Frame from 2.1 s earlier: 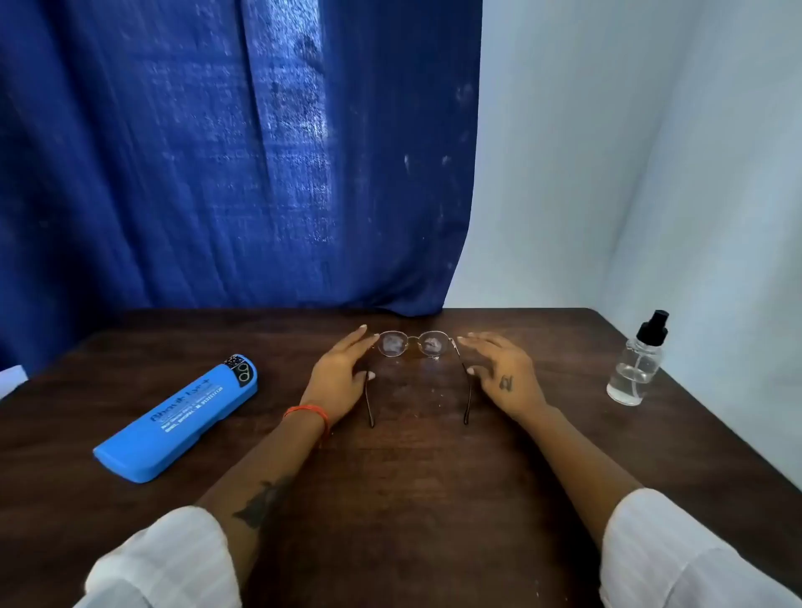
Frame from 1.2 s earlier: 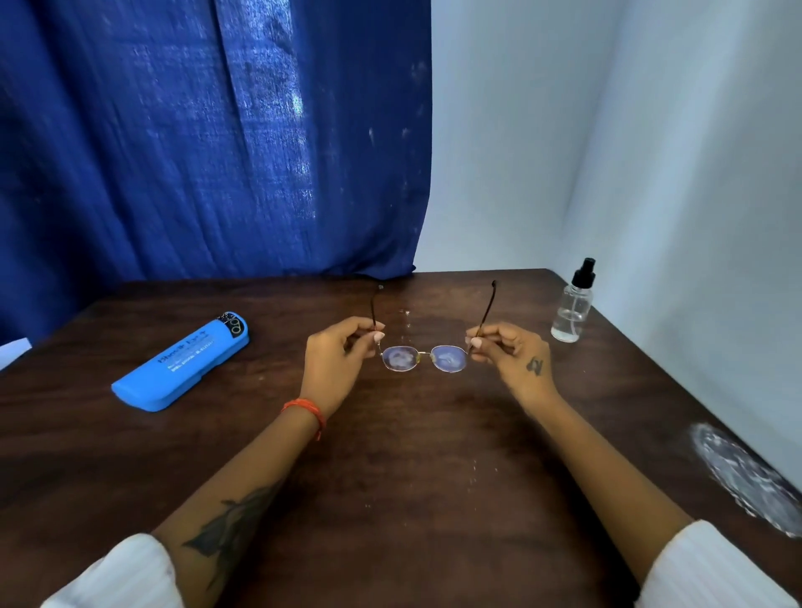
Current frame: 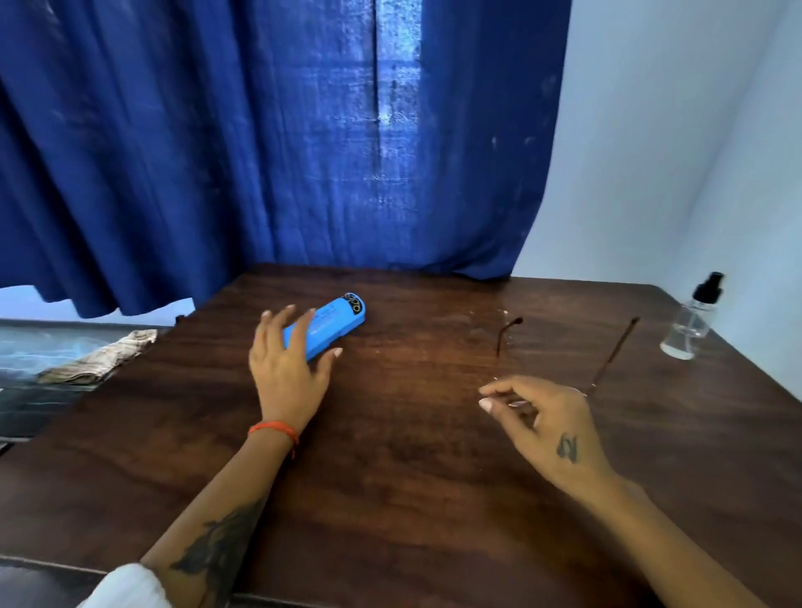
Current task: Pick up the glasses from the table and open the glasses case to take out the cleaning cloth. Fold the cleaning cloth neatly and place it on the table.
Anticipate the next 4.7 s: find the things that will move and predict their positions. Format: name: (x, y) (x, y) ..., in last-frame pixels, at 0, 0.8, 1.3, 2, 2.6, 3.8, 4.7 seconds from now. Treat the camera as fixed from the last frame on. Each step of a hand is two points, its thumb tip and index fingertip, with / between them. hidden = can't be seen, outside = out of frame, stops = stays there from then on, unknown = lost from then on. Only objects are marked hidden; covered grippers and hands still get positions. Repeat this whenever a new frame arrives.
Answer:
blue glasses case: (325, 326) (363, 370) (367, 370) (369, 367) (369, 368) (370, 378) (370, 378)
yellow cleaning cloth: hidden hidden hidden (363, 372) (341, 373) (534, 450) (468, 435)
left hand: (336, 350)/(307, 317) (350, 405)/(338, 349) (347, 401)/(339, 349) (349, 409)/(320, 318) (350, 403)/(323, 323) (481, 413)/(489, 403) (452, 377)/(467, 374)
right hand: (483, 404)/(481, 395) (366, 389)/(353, 354) (372, 383)/(369, 353) (359, 326)/(359, 329) (344, 362)/(347, 367) (495, 381)/(500, 391) (495, 390)/(478, 370)

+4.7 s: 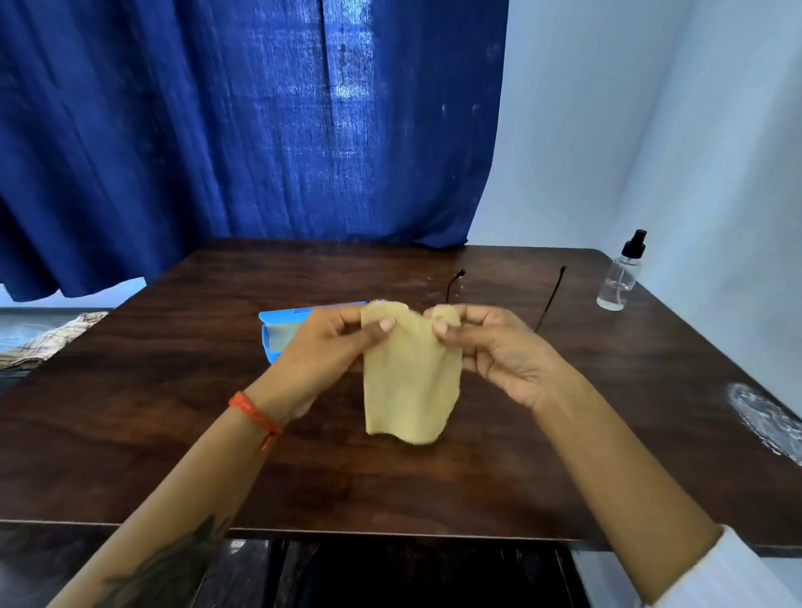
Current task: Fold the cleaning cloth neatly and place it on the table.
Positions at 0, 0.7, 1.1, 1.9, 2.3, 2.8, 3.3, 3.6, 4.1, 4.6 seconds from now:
yellow cleaning cloth: (411, 372) (414, 401) (443, 412) (443, 417) (451, 415) (447, 394) (443, 418) (443, 413) (436, 347) (432, 405)
left hand: (395, 321)/(410, 319) (413, 427)/(413, 398) (397, 400)/(401, 394) (398, 404)/(394, 351) (407, 408)/(392, 354) (430, 395)/(439, 387) (443, 434)/(440, 395) (423, 425)/(435, 406) (425, 324)/(428, 316) (420, 400)/(424, 378)
right hand: (433, 329)/(420, 316) (417, 430)/(428, 426) (482, 417)/(476, 399) (418, 388)/(410, 360) (401, 404)/(413, 393) (446, 407)/(449, 392) (442, 414)/(441, 408) (435, 452)/(427, 411) (454, 322)/(443, 305) (445, 404)/(441, 387)

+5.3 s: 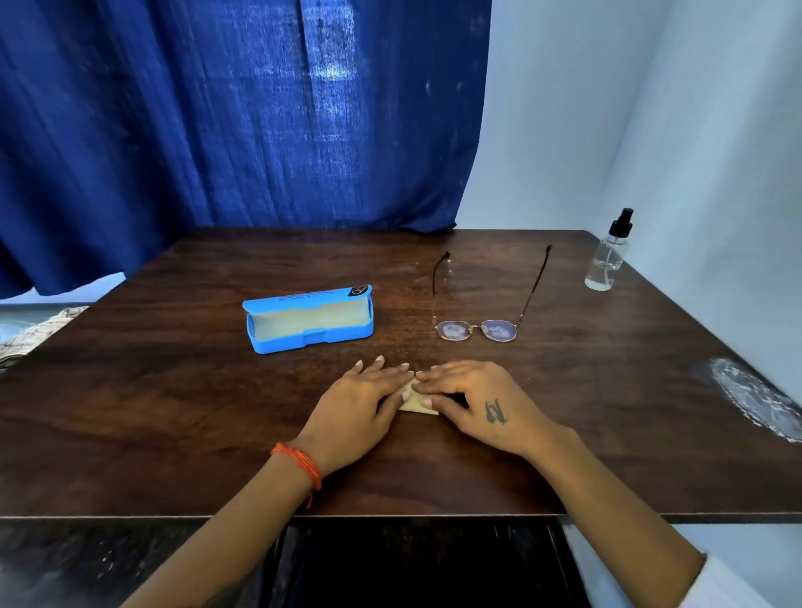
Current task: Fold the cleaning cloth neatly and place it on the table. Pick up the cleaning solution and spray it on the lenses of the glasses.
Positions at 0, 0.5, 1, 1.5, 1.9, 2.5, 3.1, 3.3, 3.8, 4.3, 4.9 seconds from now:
metal-framed eyeglasses: (476, 327) (476, 327) (486, 323) (486, 321) (479, 316) (472, 282) (478, 277) (479, 278) (476, 276) (470, 278) (468, 285)
clear spray bottle with black nozzle: (608, 252) (608, 252) (611, 247) (610, 242) (574, 285) (513, 299) (510, 313) (523, 305) (554, 311) (582, 271) (574, 282)
left hand: (408, 388)/(416, 358) (454, 329)/(426, 276) (444, 327)/(452, 300) (446, 317)/(452, 303) (440, 315)/(446, 298) (433, 292)/(434, 278) (438, 290)/(439, 276) (439, 289)/(440, 276) (436, 289)/(437, 276) (430, 290)/(430, 277) (432, 294)/(430, 279)
right hand: (421, 398)/(410, 381) (565, 287)/(564, 266) (599, 237)/(650, 199) (604, 229)/(637, 208) (573, 271)/(579, 223) (488, 316)/(513, 241) (496, 329)/(501, 270) (502, 318)/(521, 253) (532, 306)/(566, 248) (550, 264)/(610, 216) (544, 276)/(606, 228)

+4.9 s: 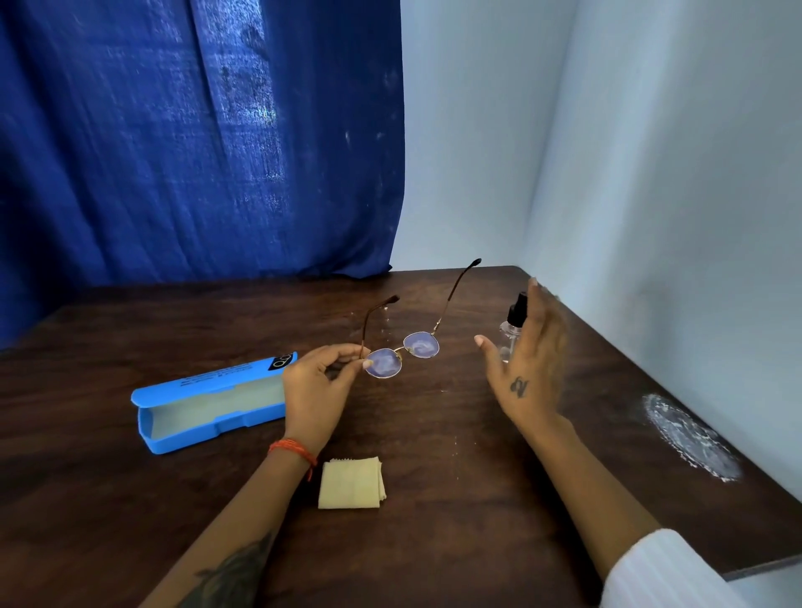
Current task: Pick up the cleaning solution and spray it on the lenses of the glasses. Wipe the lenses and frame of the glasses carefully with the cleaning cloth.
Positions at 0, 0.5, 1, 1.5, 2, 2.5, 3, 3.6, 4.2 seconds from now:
metal-framed eyeglasses: (402, 350) (397, 356) (401, 363) (410, 367) (410, 374) (409, 375) (406, 370) (408, 370) (404, 362)
yellow cleaning cloth: (351, 483) (351, 483) (363, 431) (385, 369) (388, 378) (386, 378) (380, 372) (381, 367) (388, 362)
right hand: (480, 331)/(534, 281) (354, 483)/(341, 433) (374, 428)/(366, 424) (384, 388)/(382, 365) (388, 395)/(391, 379) (389, 396)/(380, 381) (391, 389)/(379, 371) (389, 396)/(380, 369) (395, 396)/(392, 369)

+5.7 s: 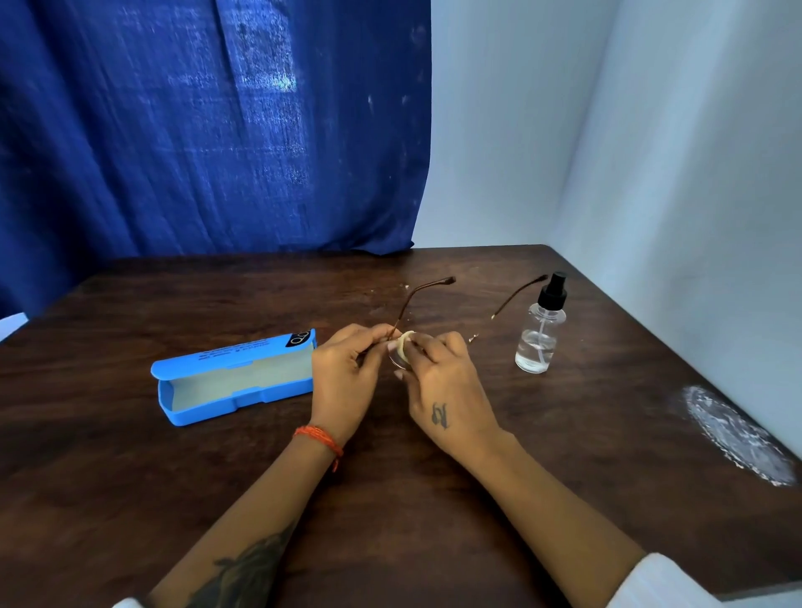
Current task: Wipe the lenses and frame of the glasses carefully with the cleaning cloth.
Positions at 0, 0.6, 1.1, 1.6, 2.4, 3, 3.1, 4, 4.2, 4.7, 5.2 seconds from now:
metal-framed eyeglasses: (427, 347) (412, 337) (418, 337) (405, 345) (393, 342) stops
yellow cleaning cloth: (405, 347) (436, 340) (460, 329) (447, 333) (422, 346) (431, 346) (431, 338) (426, 351) (429, 338) (423, 352) (409, 359)
left hand: (384, 342)/(390, 322) (363, 320)/(364, 304) (386, 322)/(362, 287) (411, 352)/(396, 322) (398, 342)/(388, 327) (395, 342)/(388, 331) (397, 343)/(392, 331) (395, 342)/(387, 332) (398, 341)/(390, 332) (393, 343)/(385, 329) (390, 341)/(381, 326)
right hand: (406, 376)/(405, 349) (445, 343)/(439, 329) (472, 324)/(467, 308) (456, 328)/(453, 311) (447, 356)/(425, 348) (450, 361)/(431, 350) (452, 362)/(434, 340) (447, 363)/(423, 350) (449, 365)/(431, 339) (452, 366)/(423, 354) (420, 375)/(416, 373)

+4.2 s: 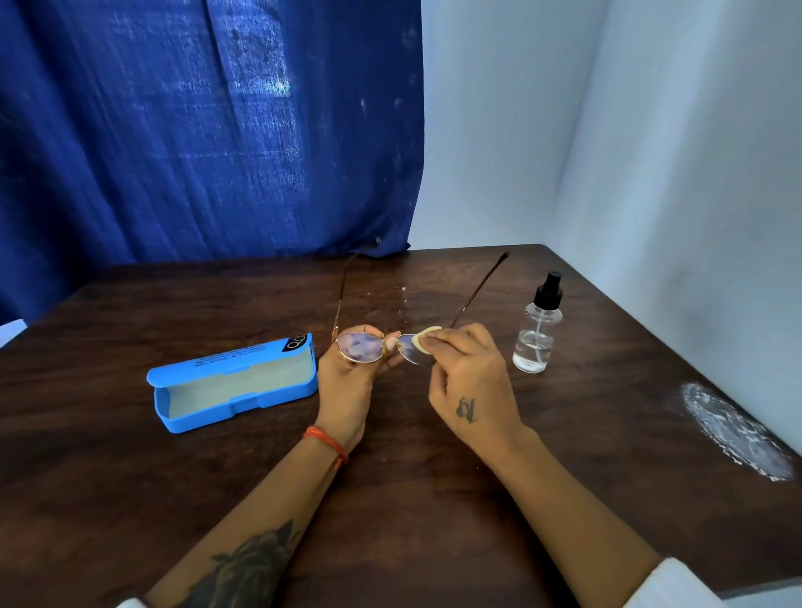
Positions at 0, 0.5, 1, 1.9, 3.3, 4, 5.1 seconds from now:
metal-framed eyeglasses: (390, 345) (387, 346) (386, 345) (394, 346) (392, 346) (399, 330) (398, 333)
yellow cleaning cloth: (426, 340) (420, 354) (406, 361) (414, 348) (410, 343) (460, 322) (412, 341)
right hand: (446, 366)/(428, 341) (449, 367)/(420, 355) (417, 377)/(413, 374) (440, 365)/(418, 342) (434, 365)/(414, 337) (473, 319)/(467, 294) (424, 347)/(406, 346)

